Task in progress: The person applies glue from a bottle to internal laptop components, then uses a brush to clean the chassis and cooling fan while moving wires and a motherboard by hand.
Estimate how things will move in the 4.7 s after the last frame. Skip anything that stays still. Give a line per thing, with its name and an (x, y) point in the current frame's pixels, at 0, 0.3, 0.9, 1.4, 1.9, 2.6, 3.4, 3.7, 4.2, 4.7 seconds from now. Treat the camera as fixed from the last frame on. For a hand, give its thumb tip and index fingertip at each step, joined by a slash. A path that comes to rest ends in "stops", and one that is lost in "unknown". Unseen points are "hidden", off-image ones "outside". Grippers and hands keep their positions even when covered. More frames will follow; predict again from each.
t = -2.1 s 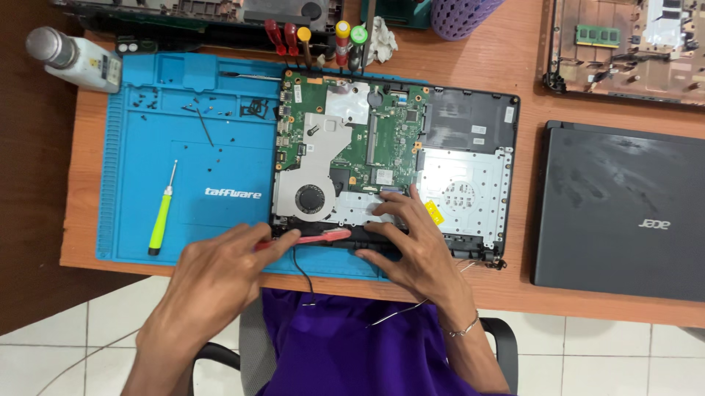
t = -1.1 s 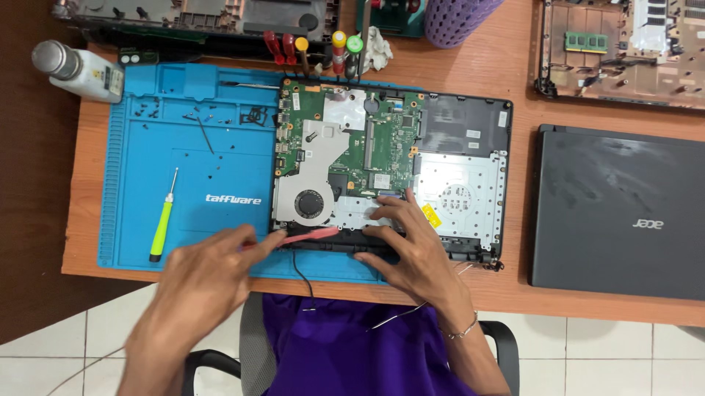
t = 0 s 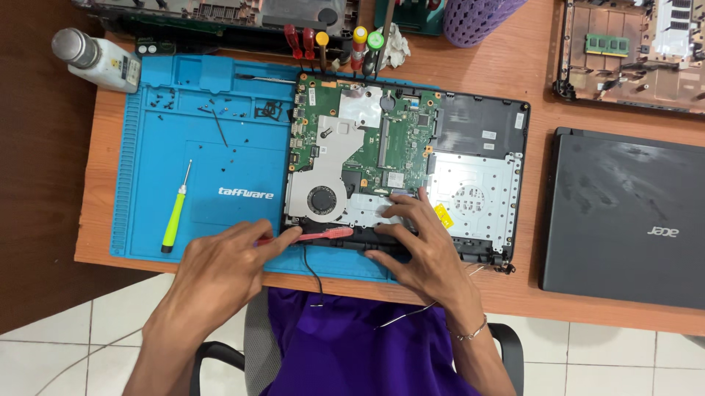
pink toothbrush: (312, 235) (312, 236) (311, 235) (299, 237) (301, 236) (316, 237) (317, 241) (315, 242) (332, 250) (332, 247)
left hand: (249, 259)/(292, 229) (247, 262)/(294, 227) (248, 258)/(291, 227) (234, 264)/(276, 229) (238, 261)/(282, 227) (257, 258)/(297, 227) (258, 264)/(302, 231) (253, 265)/(297, 233) (268, 279)/(319, 238) (267, 274)/(319, 235)

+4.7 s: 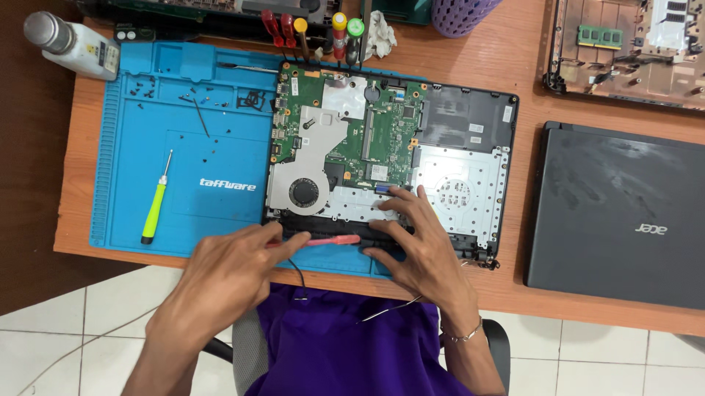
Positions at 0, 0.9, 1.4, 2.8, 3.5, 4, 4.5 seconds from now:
pink toothbrush: (319, 242) (326, 248) (305, 250) (320, 240) (324, 244) (314, 262) (325, 256)
left hand: (253, 269)/(306, 230) (266, 268)/(312, 236) (251, 283)/(288, 238) (257, 266)/(306, 231) (269, 268)/(306, 239) (263, 296)/(299, 255) (282, 293)/(309, 255)

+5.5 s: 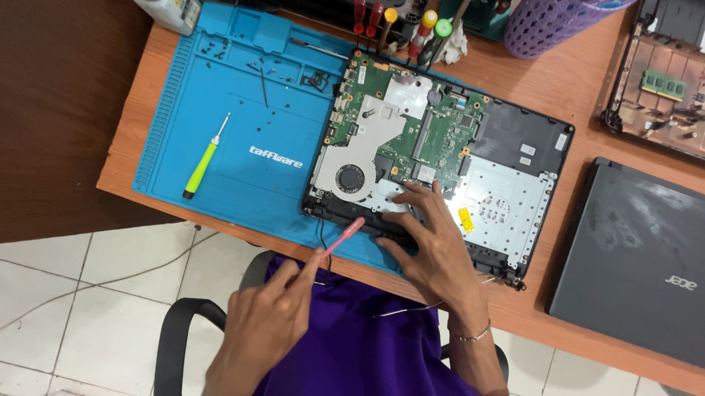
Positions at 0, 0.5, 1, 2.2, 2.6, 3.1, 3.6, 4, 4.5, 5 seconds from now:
pink toothbrush: (334, 246) (332, 239) (304, 233) (310, 195) (303, 184) (311, 191) (308, 175) (310, 178) stops
left hand: (302, 286)/(317, 249) (290, 277)/(315, 238) (261, 268)/(285, 234) (256, 213)/(288, 193) (244, 203)/(281, 181) (256, 212)/(296, 184) (247, 207)/(286, 166) (262, 203)/(291, 173) (255, 193)/(291, 166) (258, 195)/(299, 166)
right hand: (381, 243)/(386, 219) (379, 243)/(385, 218) (377, 232)/(385, 220) (367, 225)/(360, 185) (365, 224)/(357, 186) (365, 222)/(358, 187) (361, 222)/(358, 182) (362, 221)/(352, 192) stops

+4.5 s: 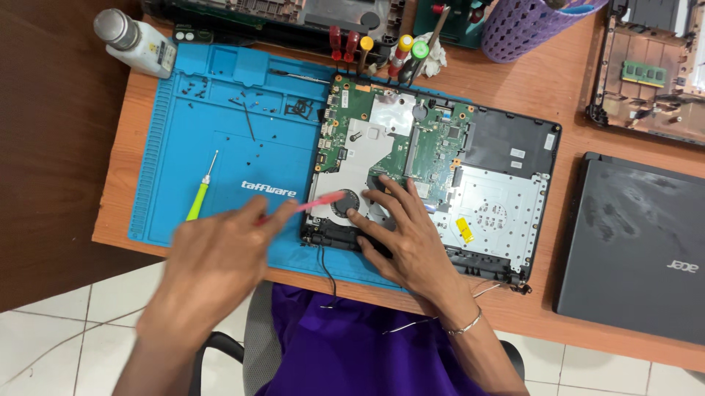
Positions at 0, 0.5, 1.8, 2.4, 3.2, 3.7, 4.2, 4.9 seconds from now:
pink toothbrush: (307, 206) (312, 204) (324, 215) (314, 211) (317, 212) (320, 210) (315, 203) (321, 214)
left hand: (255, 229)/(287, 197) (258, 230)/(296, 196) (269, 239)/(305, 212) (260, 246)/(288, 208) (269, 243)/(296, 204) (268, 234)/(302, 199) (257, 238)/(295, 197) (269, 242)/(301, 206)

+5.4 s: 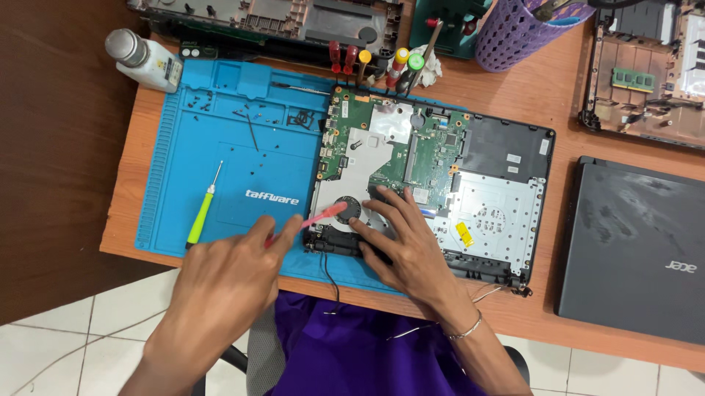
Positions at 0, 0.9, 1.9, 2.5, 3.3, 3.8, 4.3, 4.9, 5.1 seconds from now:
pink toothbrush: (313, 219) (322, 219) (318, 223) (314, 211) (303, 252) (324, 238) (313, 234) (311, 250) (325, 268)
left hand: (258, 266)/(289, 216) (270, 242)/(307, 215) (265, 257)/(297, 222) (262, 242)/(292, 208) (248, 274)/(287, 242) (305, 238)/(295, 240) (273, 233)/(274, 235) (265, 303)/(285, 250) (292, 321)/(309, 270)

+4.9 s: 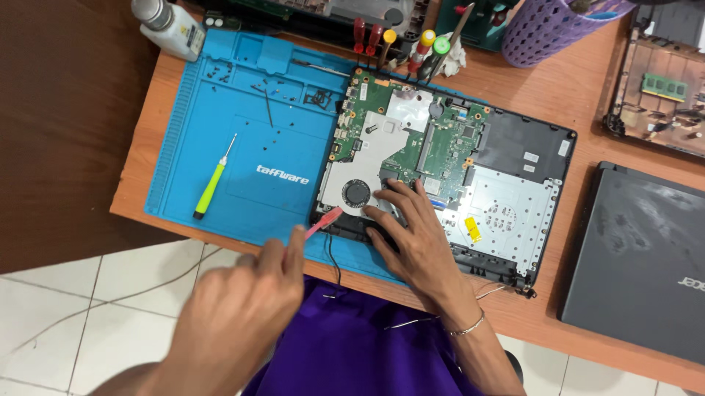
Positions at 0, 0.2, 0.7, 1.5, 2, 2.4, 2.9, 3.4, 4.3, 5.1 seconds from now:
pink toothbrush: (313, 230) (326, 250) (332, 255) (342, 267) (335, 266) (337, 270) (341, 256) (300, 230) (313, 212) (286, 215)
left hand: (262, 277)/(288, 226) (288, 299)/(309, 250) (311, 309)/(322, 267) (319, 318)/(331, 274) (312, 308)/(321, 276) (309, 314)/(327, 274) (316, 298)/(328, 262) (263, 266)/(286, 232) (250, 215)/(295, 208) (230, 226)/(269, 210)
right hand: (370, 231)/(365, 210) (372, 232)/(366, 211) (377, 234)/(370, 214) (378, 233)/(371, 214) (379, 235)/(369, 214) (395, 236)/(372, 211) (394, 236)/(372, 212) (390, 243)/(369, 222) (385, 241)/(368, 222) (386, 238)/(367, 221)

